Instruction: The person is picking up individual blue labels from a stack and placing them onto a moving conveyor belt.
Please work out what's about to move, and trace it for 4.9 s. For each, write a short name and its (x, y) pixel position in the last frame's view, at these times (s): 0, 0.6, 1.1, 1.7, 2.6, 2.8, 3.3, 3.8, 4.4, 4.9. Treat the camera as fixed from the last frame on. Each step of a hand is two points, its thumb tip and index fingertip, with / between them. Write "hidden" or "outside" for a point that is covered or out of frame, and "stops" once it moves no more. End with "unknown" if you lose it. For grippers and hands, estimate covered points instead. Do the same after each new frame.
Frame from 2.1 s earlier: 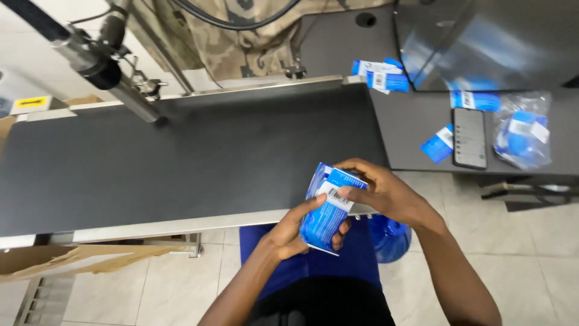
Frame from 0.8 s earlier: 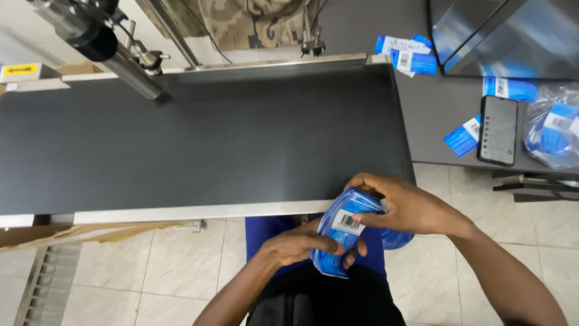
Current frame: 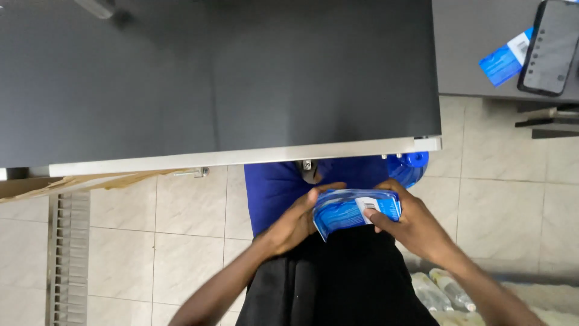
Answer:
stack of blue labels: (355, 210) (344, 208) (344, 211) (342, 214) (346, 221) (348, 222) (343, 200) (339, 217) (340, 219) (345, 242)
left hand: (316, 190)/(343, 184) (339, 208)/(325, 190) (315, 195)/(321, 195) (298, 183)/(315, 203) (334, 221)/(329, 229) (351, 238)/(334, 230) (298, 179)/(323, 184) (355, 244)/(367, 219) (351, 236)/(353, 236) (341, 259)/(344, 245)
right hand: (369, 216)/(370, 197) (345, 214)/(350, 198) (351, 208)/(348, 199) (354, 209)/(349, 207) (339, 210)/(336, 211) (338, 214)/(340, 214) (353, 195)/(352, 190) (344, 212)/(342, 204) (346, 203)/(349, 193) (345, 229)/(341, 234)

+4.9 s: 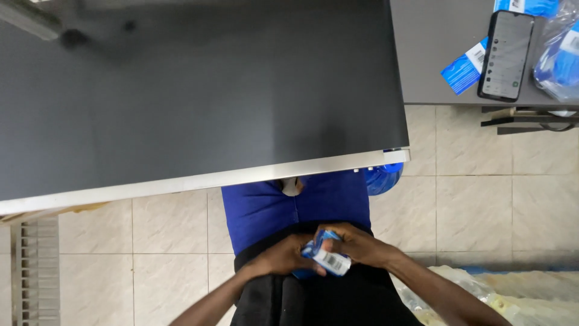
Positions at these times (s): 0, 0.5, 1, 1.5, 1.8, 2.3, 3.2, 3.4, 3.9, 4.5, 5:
stack of blue labels: (324, 256) (332, 261) (332, 234) (338, 218) (327, 230) (330, 228) (314, 228) (305, 215) (301, 225) (300, 261) (304, 242)
left hand: (322, 274)/(324, 258) (325, 277)/(327, 266) (330, 258)/(330, 236) (297, 219)/(305, 192) (297, 218)/(301, 199) (287, 212)/(305, 206) (320, 221)/(330, 214) (314, 223)/(327, 201) (290, 241)/(280, 186) (301, 228)/(349, 243) (301, 206)/(331, 232)
right hand: (322, 245)/(320, 248) (329, 254)/(324, 253) (341, 217)/(335, 209) (356, 212)/(360, 198) (335, 234)/(349, 213) (338, 228)/(350, 216) (315, 210)/(311, 180) (342, 198)/(337, 163) (317, 226)/(320, 197) (317, 239)/(298, 209) (326, 212)/(323, 188)

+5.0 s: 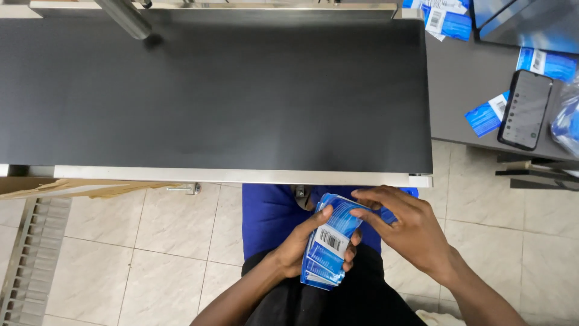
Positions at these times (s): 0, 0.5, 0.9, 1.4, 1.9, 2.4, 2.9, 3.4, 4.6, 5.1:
stack of blue labels: (330, 241) (327, 234) (318, 225) (307, 219) (310, 199) (325, 205) (321, 204) (318, 210) (311, 200) (323, 200)
blue barcode label: hidden (335, 217) (379, 139) (389, 31) (333, 24) (333, 24) (333, 24) (333, 24) hidden hidden
blue barcode label: hidden hidden hidden hidden hidden hidden hidden (337, 179) (352, 34) (352, 34)
left hand: (332, 207)/(356, 236) (324, 195)/(356, 216) (313, 188)/(345, 199) (299, 183)/(331, 174) (301, 163)/(332, 167) (315, 168)/(351, 191) (310, 169)/(346, 173) (312, 173)/(351, 178) (302, 165)/(338, 169) (315, 165)/(351, 173)
right hand: (354, 216)/(354, 194) (365, 209)/(351, 185) (415, 129)/(411, 107) (411, 26)/(411, 13) (410, 39)/(413, 25) (337, 169)/(336, 150) (350, 168)/(334, 155) (369, 166)/(365, 156) (402, 26)/(408, 16) (342, 170)/(337, 139)

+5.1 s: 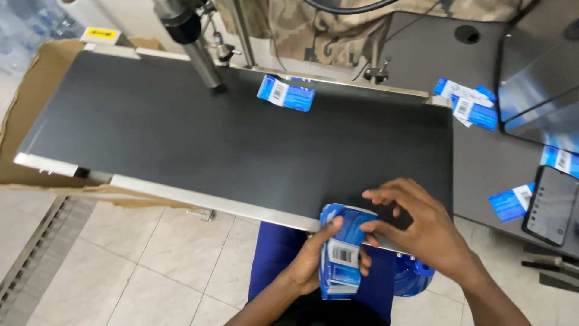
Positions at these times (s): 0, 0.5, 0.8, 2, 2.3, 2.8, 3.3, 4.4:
stack of blue labels: (343, 252) (341, 258) (339, 257) (332, 247) (335, 247) (339, 246) (327, 252) (332, 268)
blue barcode label: hidden hidden (348, 245) (427, 115) (384, 112) (384, 112) (384, 112) hidden
left hand: (341, 217)/(372, 231) (342, 224)/(371, 244) (340, 224)/(371, 247) (330, 213)/(360, 225) (332, 212)/(362, 229) (336, 212)/(369, 235) (323, 218)/(357, 240) (345, 273)/(360, 253)
right hand: (365, 227)/(364, 197) (364, 234)/(364, 216) (372, 228)/(361, 217) (450, 108)/(456, 100) (445, 107)/(448, 104) (378, 210)/(373, 187) (359, 236)/(349, 215) (355, 240)/(352, 223)

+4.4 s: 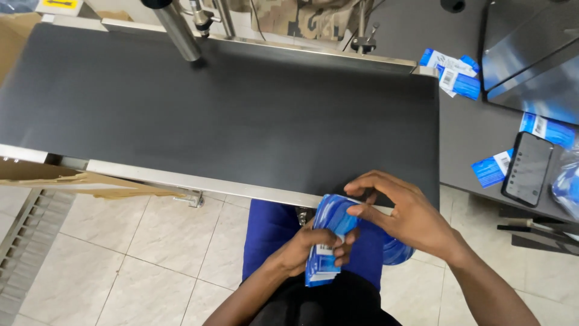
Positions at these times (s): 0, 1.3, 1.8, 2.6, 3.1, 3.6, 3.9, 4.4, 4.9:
stack of blue labels: (328, 239) outside (335, 228) (341, 225) (367, 234) (368, 259) (360, 292) (358, 279) (372, 283)
left hand: (341, 243)/(355, 223) outside (346, 225)/(352, 214) (339, 196)/(360, 213) (338, 205)/(376, 216) (331, 254)/(375, 212) (365, 307)/(365, 288) (352, 252)/(362, 223) (391, 275)/(375, 256)
right hand: (350, 210)/(346, 194) outside/(366, 300) (415, 241)/(446, 256) (349, 267)/(348, 247) (397, 288)/(390, 252) (389, 259)/(385, 241) (382, 283)/(372, 263) (381, 262)/(379, 241) (392, 283)/(390, 250)

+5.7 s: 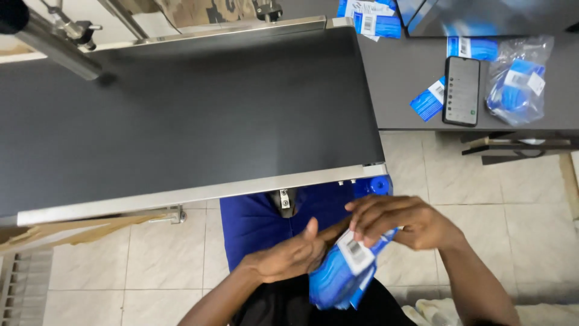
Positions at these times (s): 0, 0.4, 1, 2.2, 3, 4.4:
stack of blue labels: (348, 263) (332, 259) (287, 194) (275, 189) (255, 198) (266, 185)
blue barcode label: hidden hidden hidden (280, 138) (325, 34) (117, 58)
left hand: (315, 220)/(359, 223) (322, 246)/(367, 262) (275, 182)/(281, 163) (259, 169)/(258, 161) (243, 179)/(242, 168) (247, 171)/(241, 161)
right hand: (370, 243)/(362, 243) (354, 209)/(347, 229) (324, 195)/(321, 176) (313, 146)/(319, 144) (353, 25)/(351, 24) (306, 176)/(291, 154)

